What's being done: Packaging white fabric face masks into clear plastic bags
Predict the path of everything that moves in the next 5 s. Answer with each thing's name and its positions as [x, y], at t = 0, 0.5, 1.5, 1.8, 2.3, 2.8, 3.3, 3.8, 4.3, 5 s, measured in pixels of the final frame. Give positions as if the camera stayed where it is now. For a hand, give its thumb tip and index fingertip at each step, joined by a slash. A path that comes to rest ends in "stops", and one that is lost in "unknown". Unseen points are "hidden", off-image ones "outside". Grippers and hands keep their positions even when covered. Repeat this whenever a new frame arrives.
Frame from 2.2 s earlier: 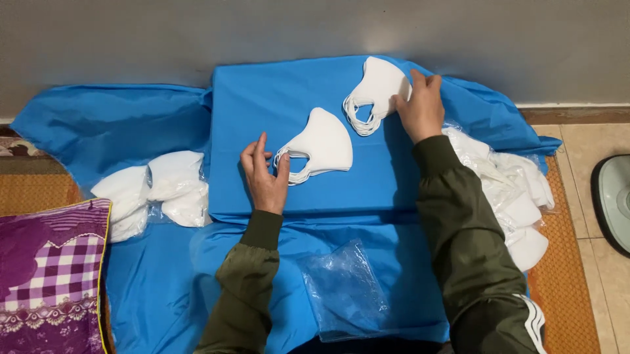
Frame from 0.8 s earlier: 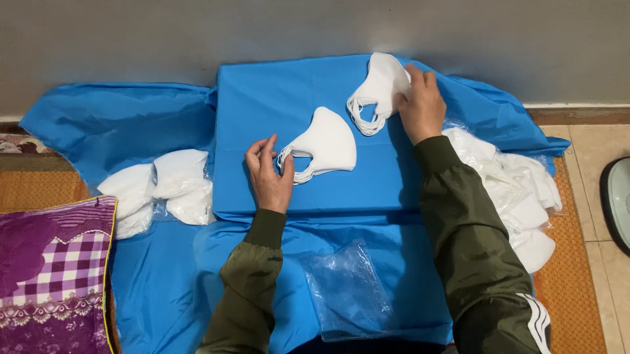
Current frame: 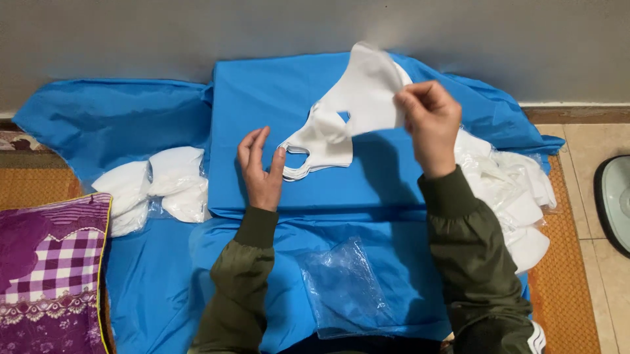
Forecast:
white fabric face mask: [369, 93] [325, 131] [326, 137] [326, 137] [326, 137] [326, 137] [326, 137] hidden hidden hidden
white fabric face mask: hidden [386, 83] [386, 83] [383, 80] [383, 78] [383, 78] [376, 78] [327, 120] [323, 136] [325, 136]
left hand: [284, 149]/[271, 126] [285, 148]/[282, 128] [287, 153]/[276, 135] [286, 154]/[276, 136] [286, 155]/[277, 137] [286, 155]/[278, 138] [288, 154]/[274, 134] [290, 148]/[281, 124] [284, 155]/[279, 137] [289, 155]/[269, 135]
right hand: [398, 93]/[403, 90] [353, 132]/[353, 116] [386, 113]/[389, 91] [395, 95]/[415, 67] [393, 94]/[414, 71] [393, 96]/[409, 75] [401, 82]/[405, 80] [355, 131]/[360, 110] [348, 141]/[345, 124] [383, 115]/[386, 99]

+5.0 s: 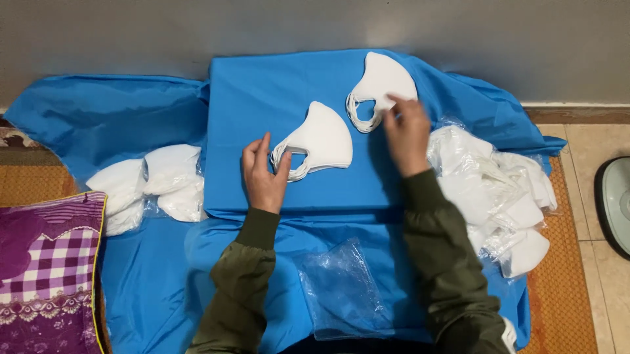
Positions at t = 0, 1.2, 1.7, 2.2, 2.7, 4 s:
white fabric face mask: [385, 81] [384, 77] [372, 84] [330, 124] [322, 134] [325, 137]
left hand: [288, 153]/[269, 134] [285, 152]/[271, 135] [287, 150]/[269, 128] [286, 146]/[279, 125] [285, 156]/[278, 135] [284, 155]/[268, 136]
right hand: [384, 113]/[386, 98] [398, 91]/[411, 67] [395, 90]/[398, 84] [355, 131]/[359, 107] [346, 139]/[341, 122] [399, 93]/[413, 71]

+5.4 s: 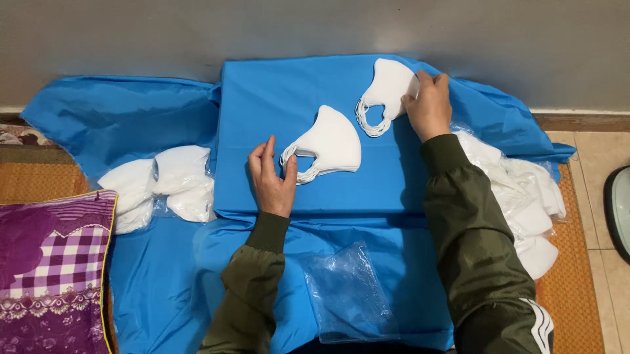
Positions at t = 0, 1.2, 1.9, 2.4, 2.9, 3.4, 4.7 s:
white fabric face mask: [393, 87] [344, 120] [330, 137] [334, 138] [334, 138] [334, 138] hidden
white fabric face mask: hidden [396, 86] [396, 86] [396, 86] [392, 87] [392, 85] [339, 124]
left hand: [293, 156]/[274, 135] [314, 156]/[294, 124] [292, 159]/[288, 138] [297, 154]/[279, 133] [296, 157]/[280, 137] [295, 157]/[282, 138] [300, 147]/[286, 121]
right hand: [408, 96]/[421, 74] [377, 124]/[379, 111] [354, 137]/[350, 122] [391, 113]/[397, 98] [409, 102]/[421, 65] [408, 103]/[415, 70] [363, 132]/[369, 108]

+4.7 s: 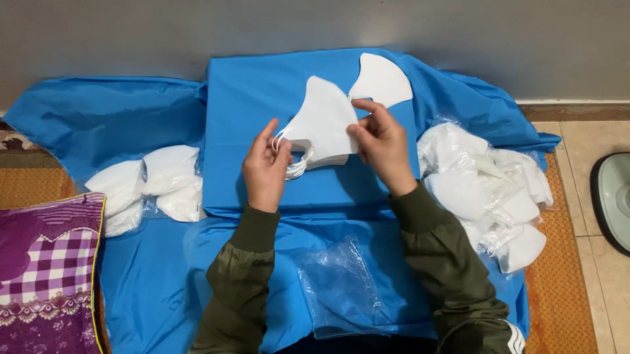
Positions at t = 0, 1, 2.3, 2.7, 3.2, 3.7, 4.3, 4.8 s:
white fabric face mask: [326, 120] [318, 134] [322, 136] [322, 136] [322, 136] hidden hidden hidden
white fabric face mask: [383, 81] [383, 81] [380, 80] [379, 79] [357, 89] [321, 127] [319, 134] [322, 136]
left hand: [288, 144]/[273, 118] [287, 157]/[273, 137] [289, 153]/[274, 136] [287, 153]/[274, 137] [293, 151]/[272, 124] [280, 149]/[274, 129] [283, 159]/[277, 139] [284, 152]/[269, 135]
right hand: [351, 127]/[355, 102] [340, 137]/[337, 120] [396, 97]/[411, 73] [399, 93]/[406, 76] [391, 100]/[392, 94] [349, 136]/[351, 115] [345, 143]/[337, 132] [399, 95]/[408, 70]

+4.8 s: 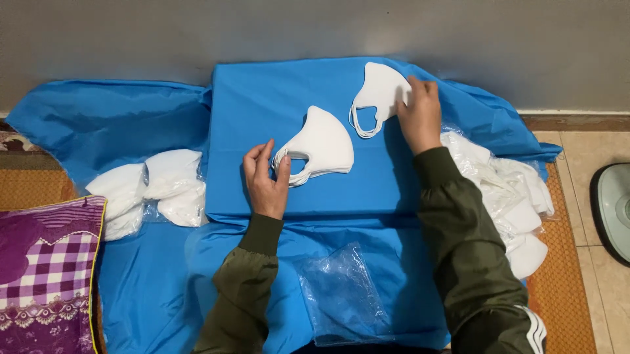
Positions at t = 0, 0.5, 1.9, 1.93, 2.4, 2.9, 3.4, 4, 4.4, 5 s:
white fabric face mask: [383, 89] [382, 86] [325, 124] [324, 126] [321, 138] [322, 139] stops
left hand: [288, 156]/[273, 139] [285, 156]/[274, 140] [281, 149]/[272, 126] [278, 150]/[271, 128] [284, 161]/[277, 141] [283, 162]/[279, 143] [288, 158]/[271, 140] stops
right hand: [401, 103]/[411, 79] [398, 101]/[410, 72] [352, 129]/[352, 110] [351, 131]/[351, 110] [346, 139]/[341, 122] [347, 140]/[338, 133] [398, 105]/[411, 78] [396, 102]/[404, 77] [397, 101]/[406, 75] [399, 96]/[401, 91]

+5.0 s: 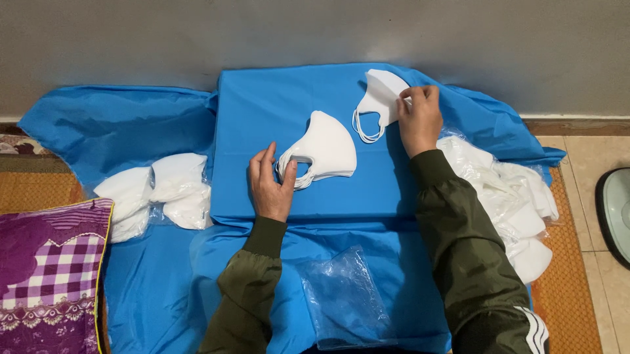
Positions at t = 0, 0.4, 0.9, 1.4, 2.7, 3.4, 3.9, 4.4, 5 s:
white fabric face mask: [386, 94] [369, 95] [331, 137] [327, 145] [330, 147] hidden hidden hidden hidden
white fabric face mask: hidden [393, 94] [393, 94] [393, 94] [384, 97] [343, 122] [335, 140] stops
left hand: [294, 162]/[275, 143] [306, 157]/[282, 126] [292, 159]/[285, 136] [289, 164]/[285, 144] [289, 163]/[278, 145] [311, 154]/[287, 119] [289, 159]/[281, 134] [312, 139]/[287, 125] [329, 141]/[305, 127]
right hand: [403, 101]/[406, 96] [396, 100]/[399, 96] [357, 142]/[359, 122] [349, 147]/[344, 140] [400, 110]/[409, 88] [369, 129]/[370, 111] [354, 144]/[354, 121] [343, 154]/[357, 127] [339, 155]/[354, 129]

